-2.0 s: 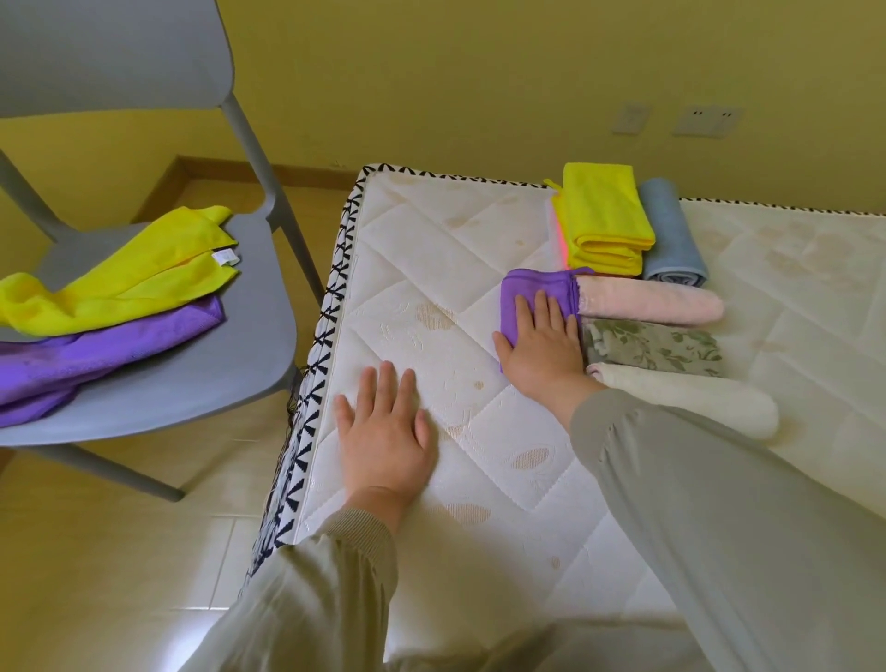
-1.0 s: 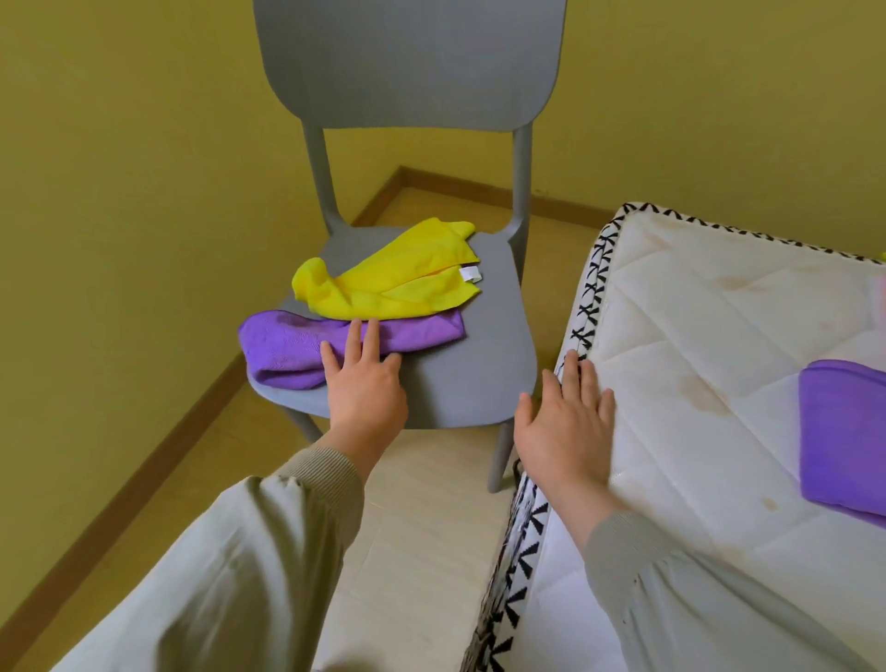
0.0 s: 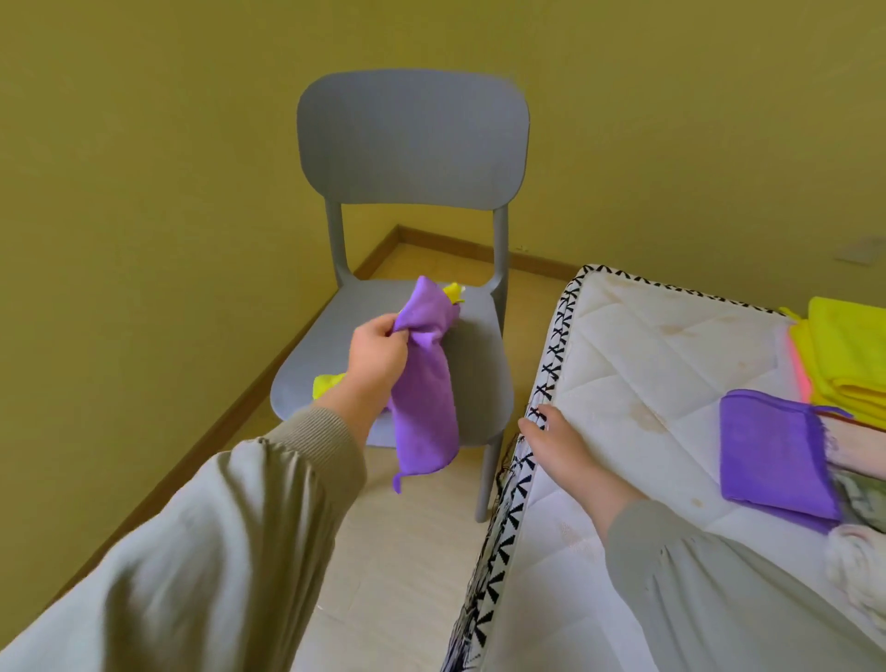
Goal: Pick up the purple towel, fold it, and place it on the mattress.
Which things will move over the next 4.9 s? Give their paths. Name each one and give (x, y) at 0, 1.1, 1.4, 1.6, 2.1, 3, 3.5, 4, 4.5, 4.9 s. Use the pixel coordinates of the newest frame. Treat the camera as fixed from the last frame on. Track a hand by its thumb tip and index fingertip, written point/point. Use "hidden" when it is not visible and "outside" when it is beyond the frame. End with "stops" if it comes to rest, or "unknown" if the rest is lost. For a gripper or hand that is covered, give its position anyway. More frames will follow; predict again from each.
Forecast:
purple microfiber towel: (424, 377) (509, 354) (531, 347) (551, 335) (666, 246) (830, 246) (826, 322) (684, 438) (808, 528) (747, 441)
left hand: (399, 341)/(422, 333) (464, 299)/(488, 283) (490, 304)/(520, 287) (517, 299)/(536, 298) outside unknown
right hand: (521, 418)/(535, 402) (547, 404)/(572, 376) (554, 397)/(574, 346) (596, 371)/(616, 370) (876, 188)/outside unknown

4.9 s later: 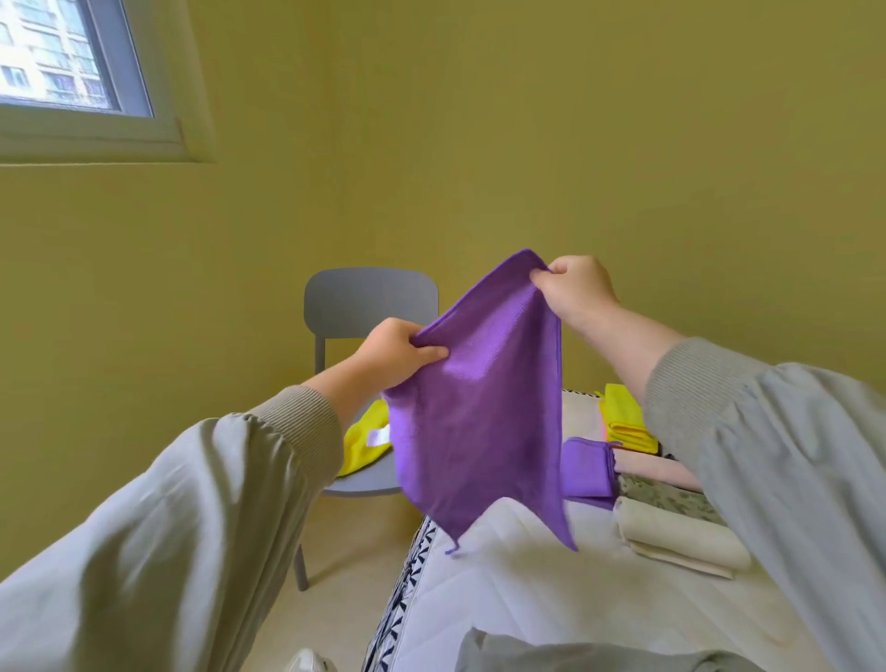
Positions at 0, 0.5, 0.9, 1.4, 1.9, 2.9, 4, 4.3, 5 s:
purple microfiber towel: (482, 402) (480, 441) (498, 466) (496, 515) (496, 541) (507, 541) (483, 479) (478, 492) (480, 494)
left hand: (441, 349)/(431, 354) (371, 364)/(377, 370) (410, 365)/(407, 373) (409, 423)/(410, 425) (419, 465)/(418, 456) (434, 453)/(429, 459) (414, 468)/(421, 463) (401, 529)/(413, 518) (415, 516)/(399, 504)
right hand: (534, 274)/(549, 286) (566, 319)/(559, 322) (599, 346)/(611, 343) (568, 427)/(565, 436) (490, 494)/(515, 463) (537, 450)/(549, 445) (547, 474)/(542, 471) (557, 528)/(550, 518) (554, 529)/(559, 538)

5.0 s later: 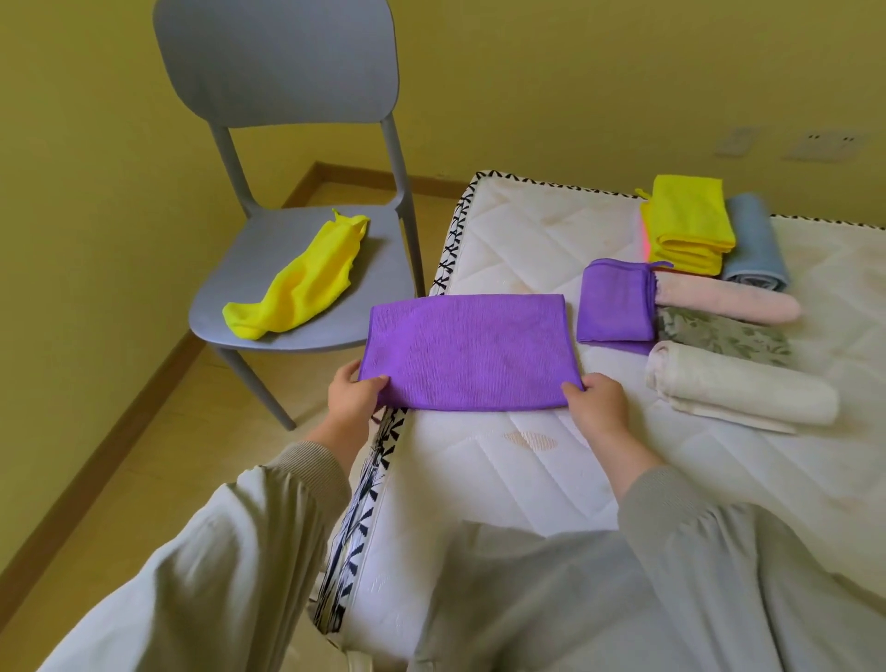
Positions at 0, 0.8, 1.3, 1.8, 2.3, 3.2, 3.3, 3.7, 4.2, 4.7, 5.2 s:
purple microfiber towel: (471, 352) (487, 402) (487, 401) (487, 401) (487, 401) (505, 399) (512, 391) (533, 399) (538, 390) (544, 344) (546, 339)
left hand: (385, 380)/(365, 363) (471, 399)/(465, 362) (470, 404)/(464, 365) (494, 395)/(499, 358) (470, 397)/(472, 356) (491, 417)/(495, 386) (501, 393)/(500, 360) (530, 340)/(536, 286) (505, 283)/(501, 304) (450, 217)/(460, 261) (449, 236)/(462, 249)
right hand: (570, 385)/(578, 399) (521, 398)/(528, 358) (554, 376)/(572, 348) (521, 388)/(527, 359) (518, 384)/(525, 349) (587, 369)/(573, 346) (586, 347)/(566, 324) (582, 321)/(545, 318) (567, 312)/(585, 319) (626, 279)/(640, 276) (626, 285)/(639, 261)

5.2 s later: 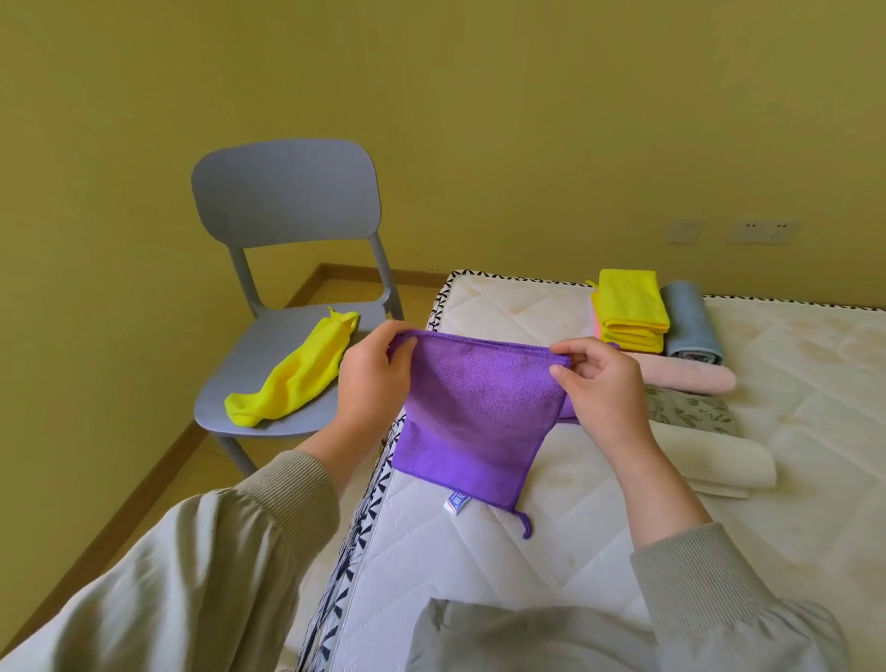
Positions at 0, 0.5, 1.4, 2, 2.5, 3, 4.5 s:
purple microfiber towel: (478, 416) (468, 425) (466, 427) (460, 482) (464, 447) (467, 462) (465, 484)
left hand: (406, 335)/(416, 344) (393, 355)/(402, 353) (375, 341)/(377, 350) (391, 360)/(386, 366) (404, 364)/(413, 362) (406, 451)/(413, 441) (453, 466)/(448, 434)
right hand: (552, 367)/(552, 349) (531, 373)/(541, 374) (543, 360)/(540, 358) (527, 366)/(525, 365) (514, 365)/(508, 364) (529, 447)/(532, 427) (474, 471)/(487, 444)

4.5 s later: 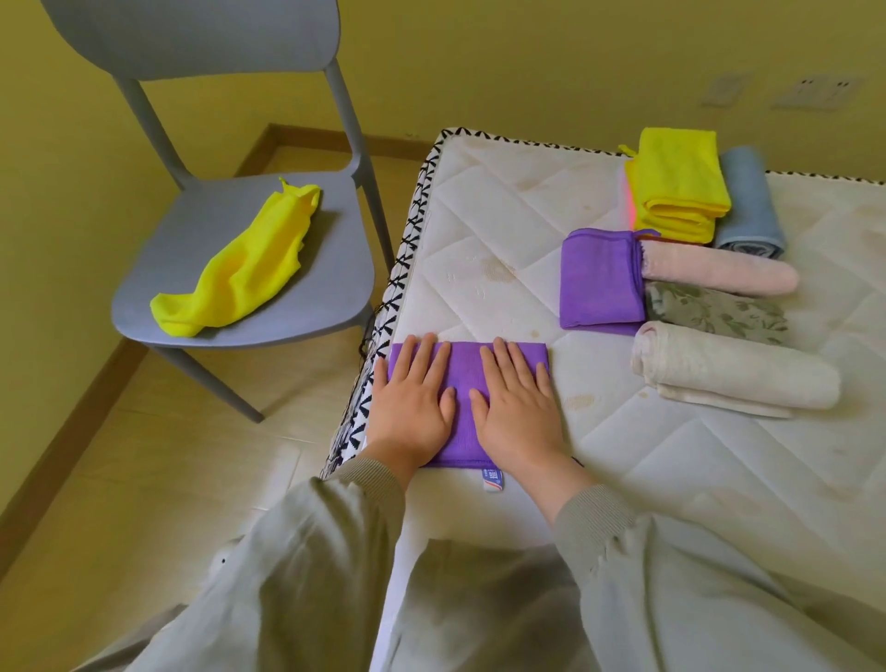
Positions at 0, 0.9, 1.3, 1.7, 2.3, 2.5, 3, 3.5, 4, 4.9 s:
purple microfiber towel: (464, 403) (474, 405) (464, 384) (477, 384) (449, 384) stops
left hand: (450, 385)/(441, 345) (418, 403)/(399, 357) (450, 369)/(424, 291) (465, 368)/(481, 366) (479, 389)/(461, 341) (515, 390)/(471, 370) (483, 370)/(477, 377) (457, 375)/(456, 383) (446, 373)/(445, 376) (450, 358)/(467, 352)
right hand: (476, 390)/(489, 356) (520, 387)/(527, 394) (501, 357)/(511, 354) (520, 321)/(520, 295) (542, 370)/(550, 378) (527, 368)/(528, 375) (540, 357)/(543, 359) (522, 356)/(522, 374) (501, 364)/(510, 377) (505, 360)/(504, 363)

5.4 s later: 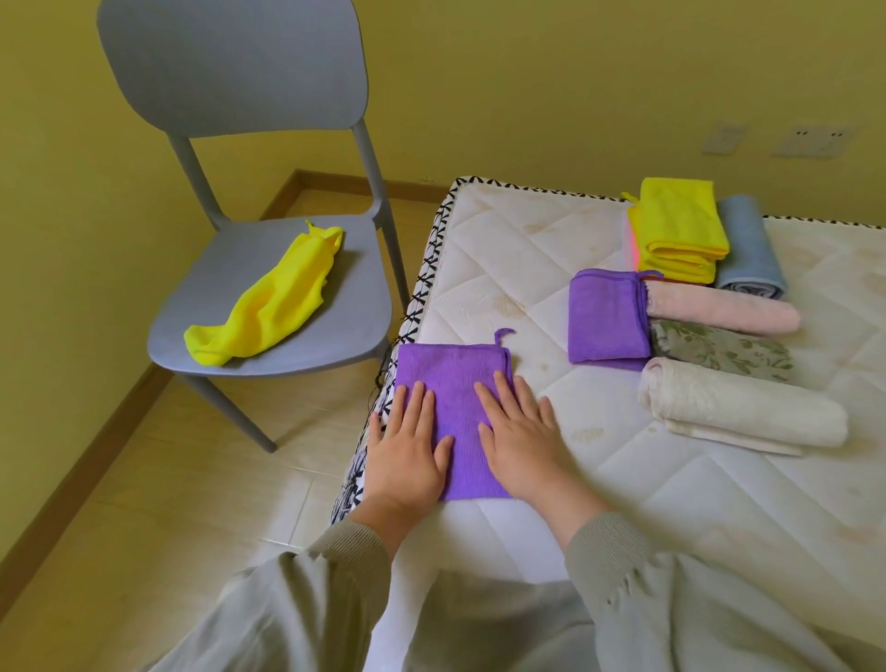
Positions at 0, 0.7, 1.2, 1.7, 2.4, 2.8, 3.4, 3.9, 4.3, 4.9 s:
purple microfiber towel: (454, 420) (459, 418) (466, 398) (465, 430) (470, 434) (465, 439) (475, 437) (486, 422) (506, 404) (562, 330)
left hand: (451, 434)/(432, 387) (422, 399)/(403, 399) (421, 397)/(425, 389) (405, 403)/(400, 412) (382, 421)/(391, 394) (453, 434)/(449, 390) (451, 434)/(429, 371) (456, 420)/(462, 418) (441, 379)/(452, 381) (484, 390)/(471, 353)
right hand: (483, 419)/(483, 379) (500, 402)/(512, 401) (517, 395)/(524, 382) (508, 391)/(503, 403) (504, 426)/(525, 412) (474, 442)/(483, 417) (495, 420)/(524, 408) (531, 372)/(497, 386) (522, 386)/(520, 377) (573, 304)/(579, 302)

